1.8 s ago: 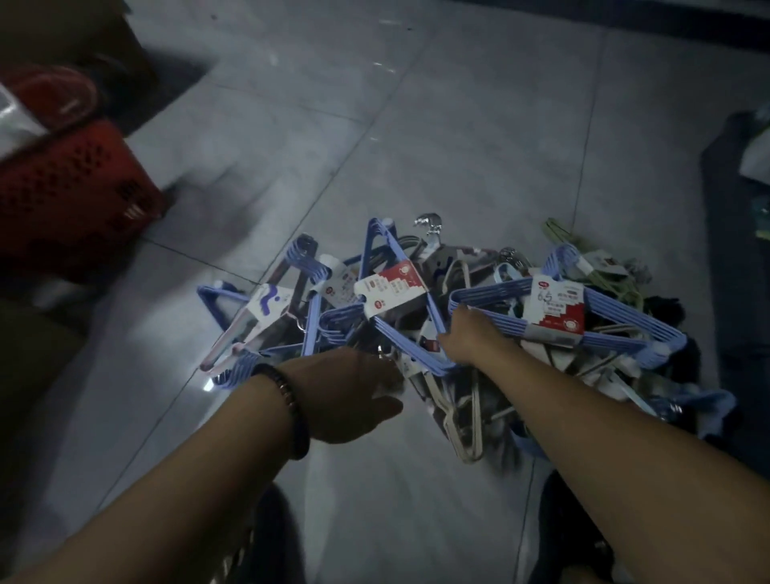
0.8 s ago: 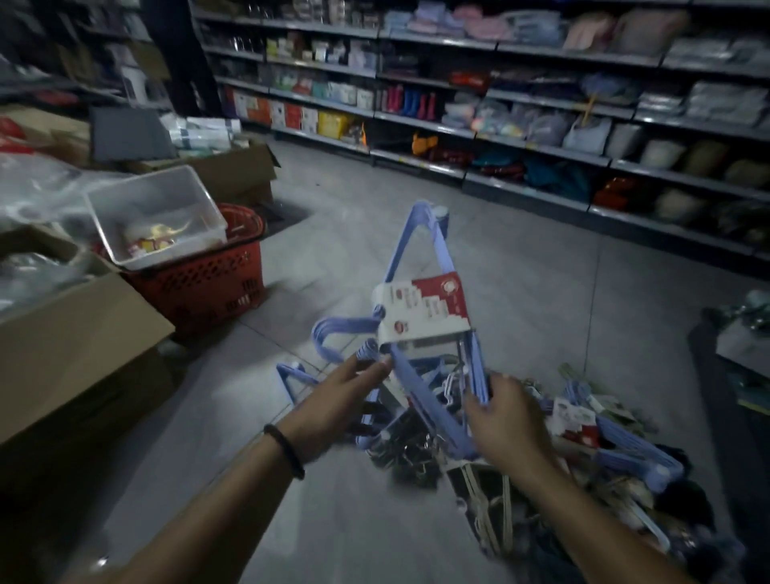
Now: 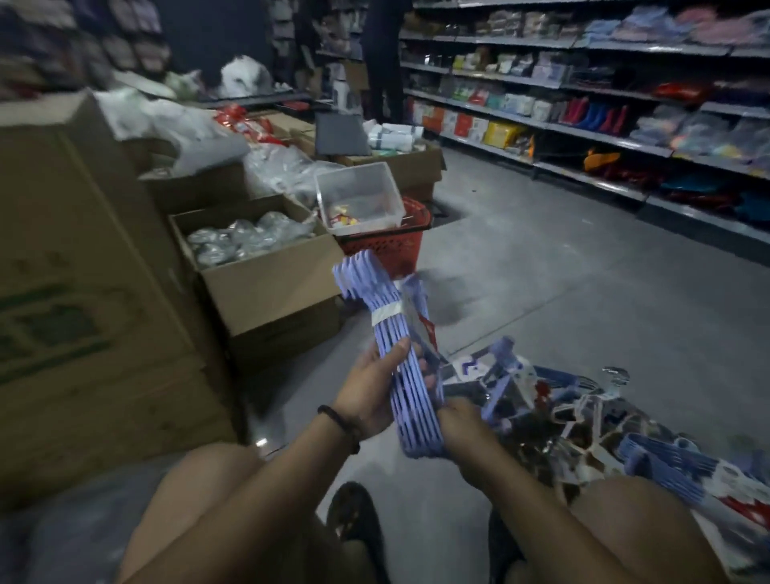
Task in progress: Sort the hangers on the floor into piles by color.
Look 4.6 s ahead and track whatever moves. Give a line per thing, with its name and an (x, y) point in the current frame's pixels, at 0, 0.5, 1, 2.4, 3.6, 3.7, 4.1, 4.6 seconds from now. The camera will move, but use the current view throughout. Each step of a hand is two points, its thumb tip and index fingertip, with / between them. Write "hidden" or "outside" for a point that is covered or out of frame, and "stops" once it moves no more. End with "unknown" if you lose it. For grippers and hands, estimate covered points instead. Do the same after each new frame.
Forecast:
blue plastic hanger bundle: (403, 355) (319, 384) (333, 446) (334, 447) (334, 447) (334, 447) (334, 447) hidden
blue plastic hanger bundle: (515, 376) (515, 376) (515, 376) (519, 379) (380, 389) (366, 381) (345, 426) (340, 433)
left hand: (410, 347)/(417, 350) (342, 415)/(348, 400) (343, 481)/(346, 474) (494, 409)/(489, 400) (316, 354)/(318, 335) (305, 347)/(281, 338) (338, 442)/(334, 442) (315, 462)/(318, 438)
right hand: (427, 408)/(413, 420) (379, 415)/(385, 428) (397, 447)/(395, 455) (568, 423)/(566, 427) (388, 367)/(394, 371) (380, 361)/(386, 379) (359, 419)/(353, 447) (350, 443)/(355, 457)

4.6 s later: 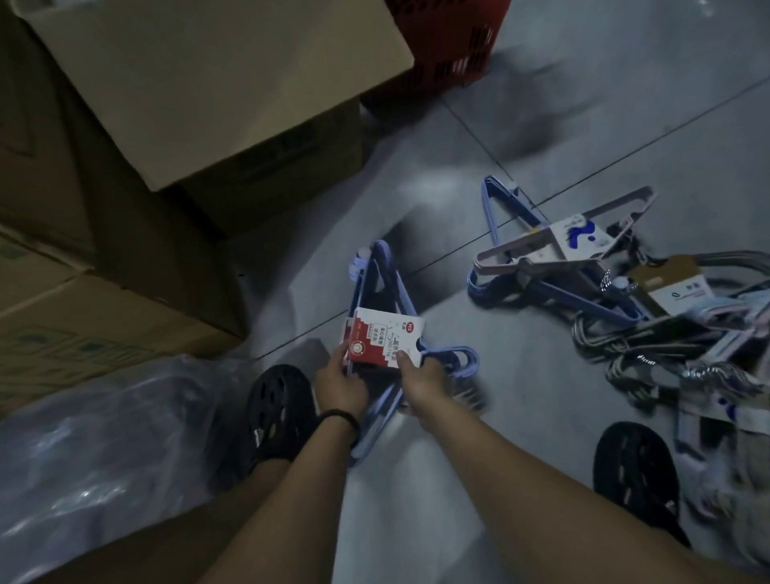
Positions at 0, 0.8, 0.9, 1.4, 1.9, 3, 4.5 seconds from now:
blue plastic hanger bundle: (385, 340) (395, 356) (395, 356) (395, 356) (395, 356) (395, 356) hidden
blue plastic hanger bundle: outside outside outside outside outside (560, 370) (337, 298)
left hand: (350, 378)/(350, 341) (637, 379)/(640, 374) outside/(767, 411) outside outside (471, 288)/(486, 288) (316, 353)/(294, 341)
right hand: (399, 350)/(404, 363) outside outside outside outside (741, 284)/(688, 293) (432, 307)/(432, 330)

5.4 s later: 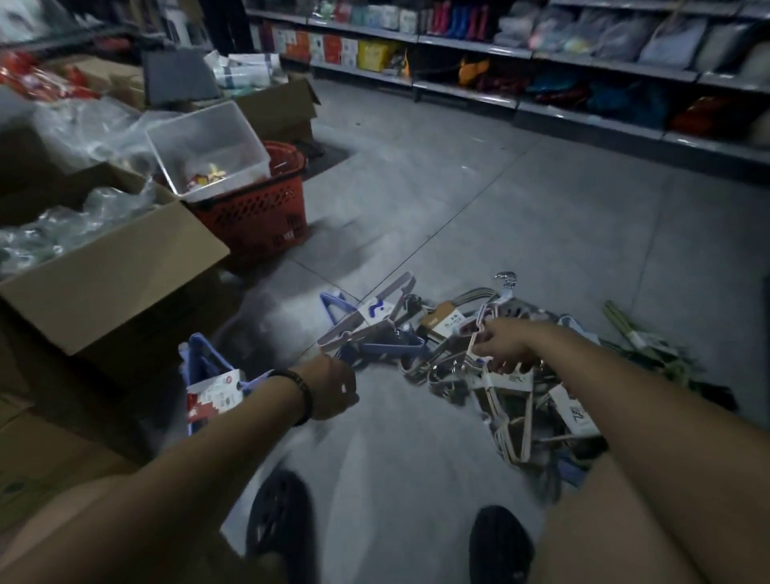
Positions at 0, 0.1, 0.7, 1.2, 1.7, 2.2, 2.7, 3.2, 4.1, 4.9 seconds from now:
thin pink hanger bundle: (377, 311) (377, 311) (372, 317) (370, 324) (330, 420) (340, 443) (343, 451) stops
beige hanger bundle: (508, 383) (508, 383) (508, 383) (508, 383) (508, 383) (508, 383) (508, 383) (510, 369) (464, 356) (450, 446)
left hand: (358, 393)/(353, 390) (360, 383)/(351, 380) (342, 360)/(335, 351) (355, 367)/(349, 370) (311, 448)/(302, 449) (322, 495)/(322, 474) (389, 428)/(398, 426) (479, 379)/(477, 364) (438, 383)/(442, 365) (371, 493)/(369, 462)
right hand: (474, 350)/(481, 353) (468, 346)/(475, 347) (412, 349)/(412, 353) (418, 298)/(433, 321) (362, 386)/(362, 393) (368, 427)/(375, 436) (446, 391)/(448, 393) (528, 390)/(531, 387) (522, 334)/(531, 308) (477, 475)/(466, 495)

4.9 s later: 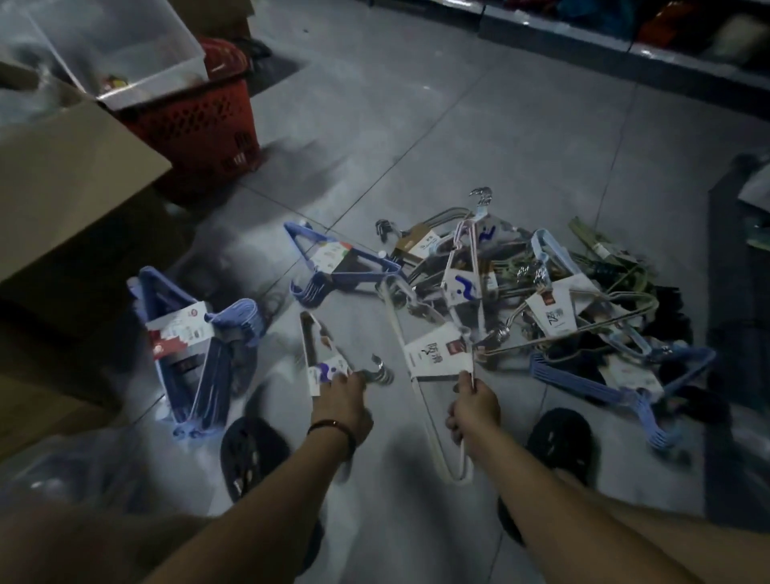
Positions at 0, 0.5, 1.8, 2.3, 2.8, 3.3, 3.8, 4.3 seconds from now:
beige hanger bundle: (438, 353) (412, 387) stops
pink and light blue hanger bundle: (463, 287) (463, 287) (463, 285) (479, 230) (458, 169) (351, 278) (324, 315) (325, 338)
left hand: (364, 402)/(359, 376) (384, 435)/(380, 410) (410, 308)/(412, 311) unknown
right hand: (466, 375)/(456, 394) (417, 408)/(419, 426) (446, 312)/(458, 310) (467, 259)/(462, 261) (464, 205)/(459, 216) (363, 297)/(370, 321) (400, 273)/(375, 311) (376, 321)/(377, 324)

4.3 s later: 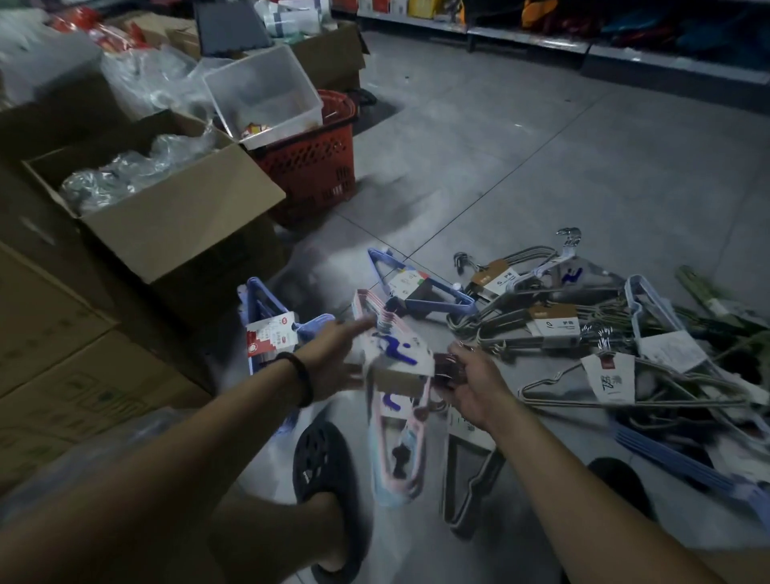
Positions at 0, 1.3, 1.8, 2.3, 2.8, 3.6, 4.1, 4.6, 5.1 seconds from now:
pink and light blue hanger bundle: (396, 359) (390, 394) (389, 384) stops
beige hanger bundle: (610, 378) (610, 378) (617, 374) (607, 380) (598, 369) (503, 353) (487, 374) (478, 412) (477, 425)
light blue and pink hanger bundle: (671, 350) (671, 350) (671, 350) (671, 350) (669, 330) (678, 352) stops
left hand: (379, 335)/(377, 329) (415, 385)/(395, 373) (566, 400)/(556, 395) (578, 385)/(569, 371) (560, 339)/(572, 337) (473, 316)/(450, 265) (474, 413)/(476, 393) (455, 432)/(456, 405) (467, 453)/(455, 428)
right hand: (445, 350)/(445, 353) (460, 401)/(460, 402) (690, 405)/(710, 417) (679, 387)/(682, 388) (673, 336)/(692, 316) (576, 317)/(569, 311) (565, 383)/(555, 387) (536, 399)/(532, 412) (534, 435)/(534, 428)

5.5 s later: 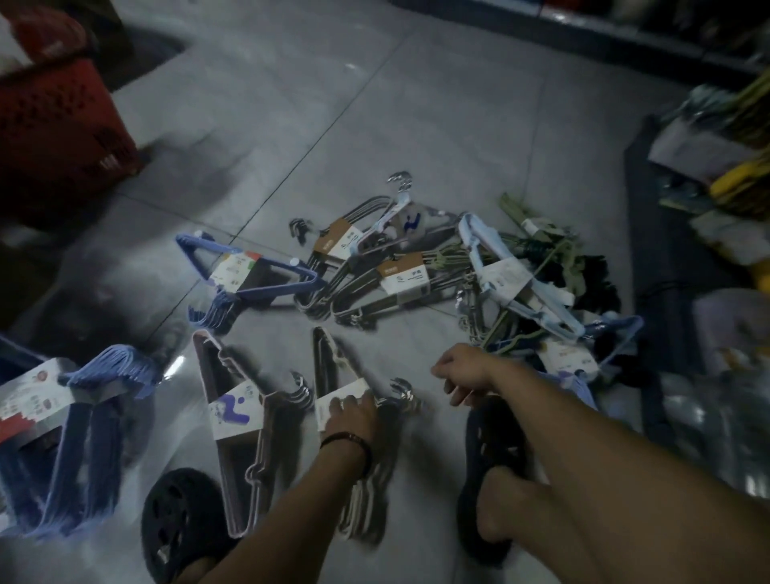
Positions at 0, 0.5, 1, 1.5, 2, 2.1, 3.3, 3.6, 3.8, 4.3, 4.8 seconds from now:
light blue and pink hanger bundle: (507, 278) (507, 278) (507, 277) (514, 263) (497, 168) (458, 161) (180, 356) (192, 376) (205, 403) (220, 398) (216, 404)
left hand: (373, 417)/(368, 394) (494, 374)/(490, 349) (502, 375)/(500, 339) (504, 373)/(503, 342) (459, 292)/(448, 271) (446, 277)/(435, 257) (171, 411)/(170, 370) (183, 443)/(193, 407) (224, 433)/(213, 410) (224, 451)/(197, 425) (371, 397)/(354, 369)
right hand: (434, 370)/(438, 374) (583, 317)/(608, 319) (529, 326)/(536, 315) (520, 291)/(536, 291) (516, 229)/(544, 232) (481, 225)/(513, 232) (273, 307)/(289, 309) (292, 340)/(292, 352) (286, 371)/(284, 381) (294, 388)/(287, 388) (410, 350)/(423, 347)

